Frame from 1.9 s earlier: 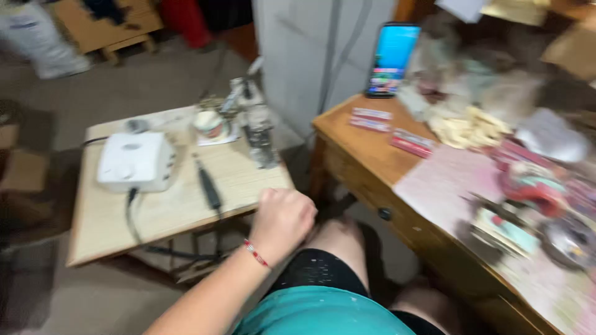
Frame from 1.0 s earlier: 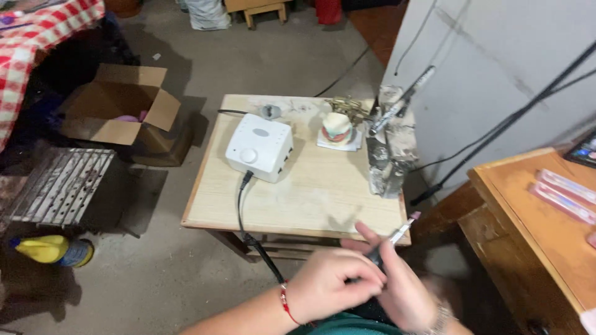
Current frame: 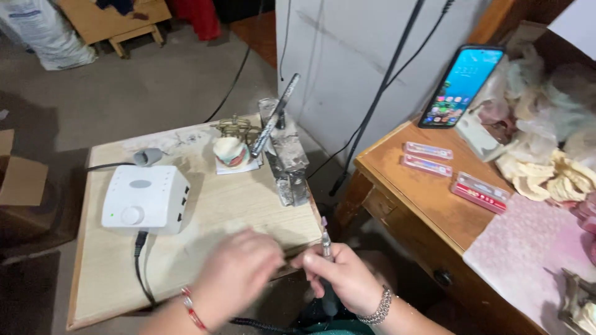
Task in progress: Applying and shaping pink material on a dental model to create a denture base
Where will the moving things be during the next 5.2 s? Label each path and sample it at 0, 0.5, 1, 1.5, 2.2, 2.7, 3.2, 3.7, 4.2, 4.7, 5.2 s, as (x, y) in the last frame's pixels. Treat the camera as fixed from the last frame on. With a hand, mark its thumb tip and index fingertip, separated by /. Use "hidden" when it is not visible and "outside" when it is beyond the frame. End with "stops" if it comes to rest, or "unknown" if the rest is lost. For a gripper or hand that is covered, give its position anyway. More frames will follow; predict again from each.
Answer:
dental rotary handpiece with pink bur: (327, 251) (374, 249) (366, 244) (364, 251) (362, 249) (364, 246) stops
small artificial tooth: hidden hidden (337, 251) (346, 256) (351, 254) (350, 250) (351, 251) (355, 248) stops
left hand: (275, 259)/(273, 259) (340, 258)/(339, 254) (338, 253)/(339, 251) (348, 255)/(346, 252) (350, 253)/(348, 256) (347, 248)/(348, 252) (350, 249)/(350, 252) (355, 248)/(353, 249) (353, 246)/(355, 249) (353, 245)/(356, 245) (354, 247)/(356, 251)
right hand: (304, 256)/(310, 275) (337, 251)/(342, 266) (353, 254)/(345, 242) (346, 271)/(359, 268) (351, 269)/(358, 266) (350, 265)/(360, 262) (351, 265)/(363, 263) (356, 262)/(367, 268) (356, 261)/(368, 267) stops

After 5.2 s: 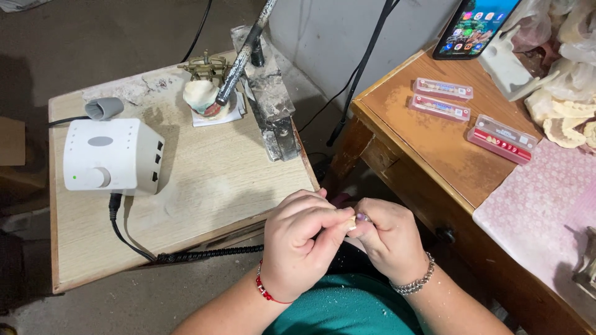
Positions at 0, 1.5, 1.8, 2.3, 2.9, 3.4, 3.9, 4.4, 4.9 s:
dental rotary handpiece with pink bur: (364, 218) (321, 221) (268, 209) (193, 165) hidden hidden hidden hidden hidden
left hand: (348, 217)/(351, 221) (251, 212)/(244, 215) (149, 193)/(154, 186) (150, 204)/(157, 200) (297, 190)/(296, 187) (581, 194)/(567, 192) (594, 192)/outside outside outside
right hand: (354, 226)/(371, 233) (305, 241)/(322, 228) (269, 220)/(273, 209) (199, 189)/(186, 175) (386, 268)/(382, 262) outside outside outside outside

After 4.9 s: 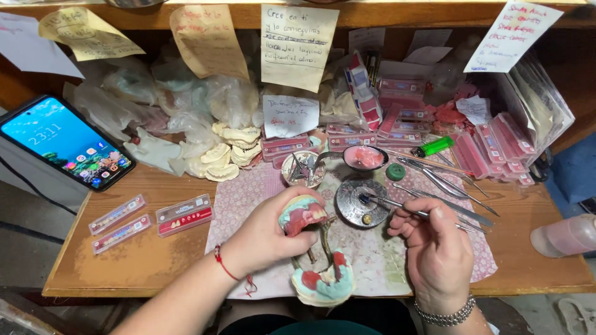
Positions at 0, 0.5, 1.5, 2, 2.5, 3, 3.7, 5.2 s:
dental model with pink wax on brass articulator: (315, 244) (328, 245) (330, 246) (329, 243) (330, 241) (329, 242) (331, 245) (320, 239)
metal wax spatula: (421, 214) (421, 214) (441, 191) (439, 183) (435, 180) (432, 177) (422, 202) (343, 243)
left hand: (314, 237)/(321, 204) (326, 235)/(320, 202) (327, 239)/(320, 201) (327, 239)/(318, 202) (325, 239)/(317, 202) (326, 239)/(317, 201) (320, 240)/(314, 207) (314, 241)/(313, 207)
right hand: (436, 211)/(411, 206) (438, 210)/(414, 206) (452, 188)/(438, 184) (443, 178)/(430, 174) (443, 173)/(427, 172) (444, 171)/(426, 169) (439, 194)/(423, 196) (358, 273)/(343, 250)

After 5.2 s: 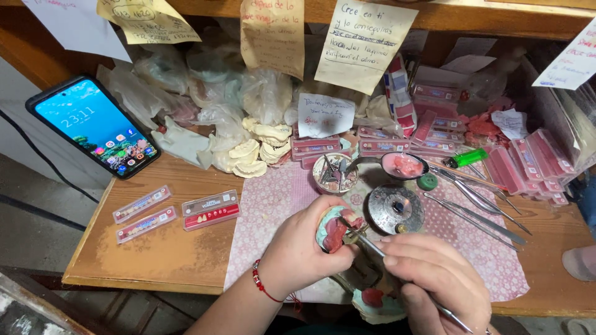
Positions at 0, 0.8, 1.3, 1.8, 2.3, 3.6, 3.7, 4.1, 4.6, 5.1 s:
dental model with pink wax on brass articulator: (348, 247) (348, 246) (347, 247) (346, 246) (344, 244) (364, 251) (363, 250) (364, 248) (349, 237) (340, 250)
metal wax spatula: (380, 254) (380, 255) (370, 253) (365, 246) (359, 253) (526, 212) (537, 227) (463, 232) stops
left hand: (349, 250)/(347, 213) (351, 250)/(348, 213) (348, 251)/(348, 213) (349, 250)/(348, 211) (353, 253)/(348, 212) (345, 242)/(352, 206) (344, 241)/(356, 208) (345, 239)/(364, 205) (330, 225)/(347, 189) (320, 243)/(342, 204)
right hand: (411, 291)/(389, 264) (408, 306)/(385, 266) (399, 299)/(376, 266) (394, 289)/(373, 261) (385, 298)/(364, 270) (517, 211)/(495, 200) (515, 245)/(493, 204) (468, 238)/(457, 231) (463, 240)/(461, 226) (461, 239)/(458, 225)

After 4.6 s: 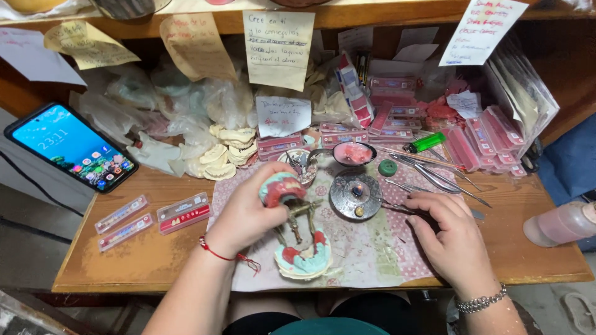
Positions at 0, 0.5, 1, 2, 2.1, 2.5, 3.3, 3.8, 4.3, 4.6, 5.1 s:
dental model with pink wax on brass articulator: (296, 221) (287, 234) (281, 228) (281, 228) (281, 228) (281, 228) (281, 245) stops
left hand: (281, 214)/(294, 179) (273, 230)/(289, 193) (197, 208)/(206, 194) (298, 305)/(290, 296) (300, 302)/(292, 294) (258, 247)/(247, 202) (293, 235)/(292, 204) (294, 243)/(290, 212) stops
right hand: (411, 216)/(408, 204) (409, 216)/(406, 203) (427, 207)/(430, 192) (310, 310)/(295, 296) (310, 310)/(298, 295) (338, 248)/(343, 241) (317, 267)/(313, 251) (285, 269)/(283, 266) stops

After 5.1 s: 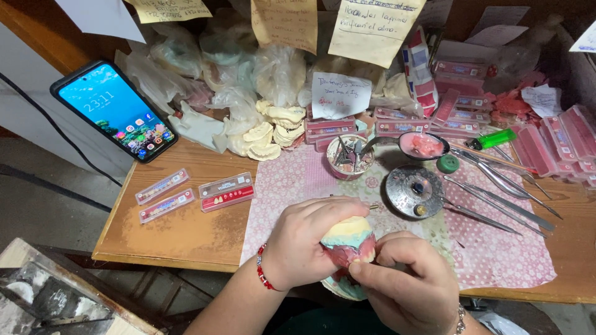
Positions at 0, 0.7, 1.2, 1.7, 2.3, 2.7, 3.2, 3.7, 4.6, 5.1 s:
dental model with pink wax on brass articulator: (348, 249) (355, 252) (372, 255) (381, 258) (379, 255) (377, 253) (373, 254) (372, 254) (370, 255) (375, 258)
small artificial tooth: (357, 262) (361, 259) (370, 263) hidden hidden hidden (369, 260) (367, 261) (365, 263) hidden
left hand: (365, 244)/(364, 213) (373, 247)/(372, 209) (370, 272)/(365, 270) (379, 267)/(376, 274) (378, 265)/(385, 265) (378, 263)/(387, 260) (373, 265)/(376, 267) (373, 257)/(373, 267) (368, 266)/(363, 270) (372, 261)/(373, 271)
right hand: (357, 270)/(354, 267) (370, 253)/(372, 222) (377, 254)/(376, 229) (380, 256)/(376, 232) (377, 252)/(377, 228) (378, 250)/(377, 226) (377, 253)/(375, 228) (374, 253)/(372, 230) (375, 255)/(373, 231) (374, 260)/(372, 234)

